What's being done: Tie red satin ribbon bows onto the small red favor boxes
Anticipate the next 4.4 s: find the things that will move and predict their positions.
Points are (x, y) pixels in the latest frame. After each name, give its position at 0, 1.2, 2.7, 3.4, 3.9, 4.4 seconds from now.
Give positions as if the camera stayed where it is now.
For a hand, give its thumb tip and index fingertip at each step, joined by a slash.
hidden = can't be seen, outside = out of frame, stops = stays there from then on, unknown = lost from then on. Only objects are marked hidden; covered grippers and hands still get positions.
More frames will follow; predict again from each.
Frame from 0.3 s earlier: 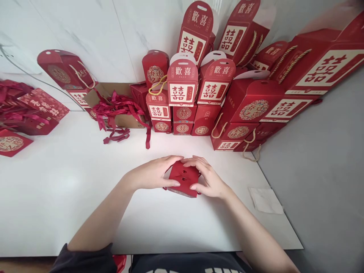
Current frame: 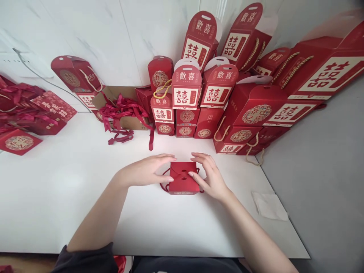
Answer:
small red favor box with cord handles: (184, 178) (183, 178) (183, 178) (183, 178) (184, 178) (176, 165)
red satin ribbon: (150, 129) (144, 122) (204, 174) (249, 173) (251, 190) (211, 186)
left hand: (173, 176)/(179, 161) (128, 114)/(132, 114) (188, 217)/(173, 233) (146, 186)/(130, 198) (180, 191)/(175, 178) (180, 169)/(174, 170)
right hand: (192, 173)/(191, 161) (199, 166)/(195, 165) (231, 120)/(226, 119) unknown

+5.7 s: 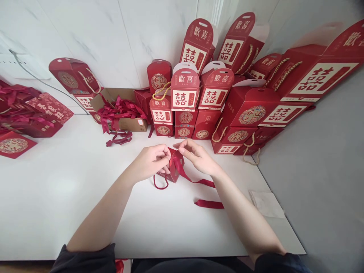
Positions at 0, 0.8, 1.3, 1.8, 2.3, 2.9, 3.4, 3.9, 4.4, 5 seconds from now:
small red favor box with cord handles: (173, 165) (166, 171) (168, 171) (168, 175) (167, 174) (167, 175) (167, 176) stops
red satin ribbon: (189, 179) (184, 183) (183, 185) (182, 184) (181, 184) (183, 186) stops
left hand: (172, 159)/(171, 161) (162, 151)/(162, 152) (160, 163)/(162, 161) (161, 162)/(164, 159) (158, 163)/(163, 155) (158, 162)/(163, 155) (159, 157)/(160, 163) (159, 156)/(159, 160) (162, 157)/(161, 161) (165, 154)/(159, 162)
right hand: (181, 149)/(181, 153) (173, 164)/(164, 159) (175, 152)/(169, 158) (167, 163)/(167, 162) (171, 158)/(173, 158) (170, 161)/(172, 163) (168, 163)/(168, 164) stops

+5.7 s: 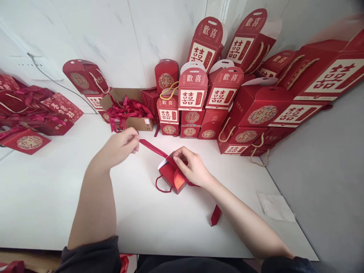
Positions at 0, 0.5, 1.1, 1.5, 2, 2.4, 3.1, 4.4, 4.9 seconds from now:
small red favor box with cord handles: (173, 174) (176, 172) (176, 175) (177, 176) (189, 174) stops
red satin ribbon: (169, 159) (188, 179) (186, 171) (187, 170) (201, 161) (206, 161) (184, 164) (184, 168) (218, 153)
left hand: (137, 141)/(137, 145) (166, 162)/(168, 155) (161, 167)/(146, 164) (165, 174)/(159, 177) (158, 171)/(157, 177) (144, 168)/(164, 148) (192, 143)/(186, 143) (193, 147)/(186, 140) (191, 176)/(203, 162)
right hand: (177, 158)/(176, 159) (197, 170)/(197, 179) (201, 172)/(203, 181) (208, 163)/(209, 172) (237, 143)/(242, 145) (249, 124)/(253, 128) (187, 152)/(191, 164) (186, 154)/(186, 165) (233, 138)/(229, 144)

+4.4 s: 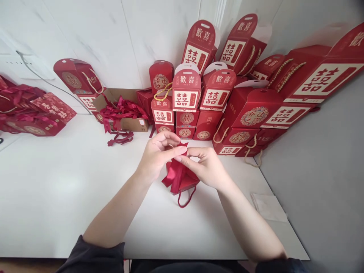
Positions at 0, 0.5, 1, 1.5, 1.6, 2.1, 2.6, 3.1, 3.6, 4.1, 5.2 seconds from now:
small red favor box with cord handles: (183, 177) (185, 178) (188, 179) (191, 178) (191, 177) (191, 179) (188, 178) (191, 181) (194, 176) (191, 183) (191, 190)
red satin ribbon: (176, 171) (208, 155) (214, 151) (217, 150) (216, 148) (190, 143) (189, 164) (195, 163) (180, 177) (178, 189) (195, 180)
left hand: (185, 148)/(178, 142) (184, 178)/(197, 164) (187, 182)/(187, 173) (191, 177)/(195, 176) (192, 177)/(195, 177) (192, 177)/(195, 175) (192, 178)/(194, 177) (194, 180)/(197, 179) (195, 174)/(197, 178) (195, 179)/(192, 182) (189, 176)/(190, 180)
right hand: (177, 156)/(178, 167) (222, 140)/(218, 146) (237, 129)/(224, 131) (239, 127)/(227, 131) (235, 129)/(225, 133) (205, 122)/(196, 122) (196, 171)/(190, 167) (200, 161)/(198, 162) (172, 197)/(170, 200) (193, 170)/(190, 169) (200, 169)/(193, 171)

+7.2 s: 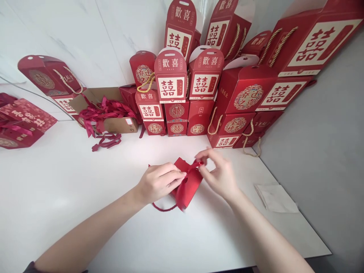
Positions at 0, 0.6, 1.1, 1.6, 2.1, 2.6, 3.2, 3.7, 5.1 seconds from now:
small red favor box with cord handles: (185, 183) (184, 182) (183, 181) (181, 181) (182, 187) (182, 187) (177, 179) (179, 192) (174, 187)
red satin ribbon: (189, 171) (189, 171) (185, 173) (184, 174) (186, 182) (183, 182) (181, 172) (177, 186) (178, 181)
left hand: (181, 175)/(183, 177) (181, 178)/(187, 177) (180, 177)/(171, 180) (174, 178)/(160, 184) (174, 182)/(165, 189) (169, 182)/(162, 190) (170, 179)/(163, 186) (153, 195)/(153, 201) (177, 181)/(180, 173)
right hand: (206, 162)/(199, 158) (195, 173)/(185, 168) (198, 166)/(196, 168) (215, 171)/(209, 166) (196, 177)/(200, 177) (206, 192)/(213, 193) (204, 184)/(204, 190) (200, 181)/(207, 191) (191, 180)/(184, 180)

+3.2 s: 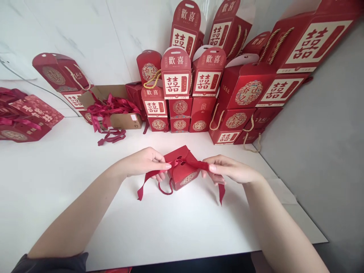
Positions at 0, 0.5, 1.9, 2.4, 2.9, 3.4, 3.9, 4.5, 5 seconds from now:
small red favor box with cord handles: (181, 168) (183, 180) (179, 175) (176, 176) (177, 177) (179, 173) (179, 174) (178, 179) (175, 180)
red satin ribbon: (185, 162) (181, 174) (182, 169) (169, 173) (172, 169) (182, 161) (181, 167) stops
left hand: (174, 167)/(168, 174) (159, 181)/(158, 187) (180, 170)/(183, 164) (182, 172)/(179, 170) (183, 169)/(181, 166) (175, 167)/(176, 166) (173, 167)/(163, 174) (166, 172)/(165, 178) (177, 165)/(177, 167)
right hand: (206, 170)/(206, 178) (203, 170)/(209, 180) (194, 168)/(187, 168) (183, 166)/(171, 164) (184, 160)/(183, 163) (201, 149)/(203, 156) (193, 163)/(197, 164) (195, 166)/(194, 163) (194, 167)/(192, 167)

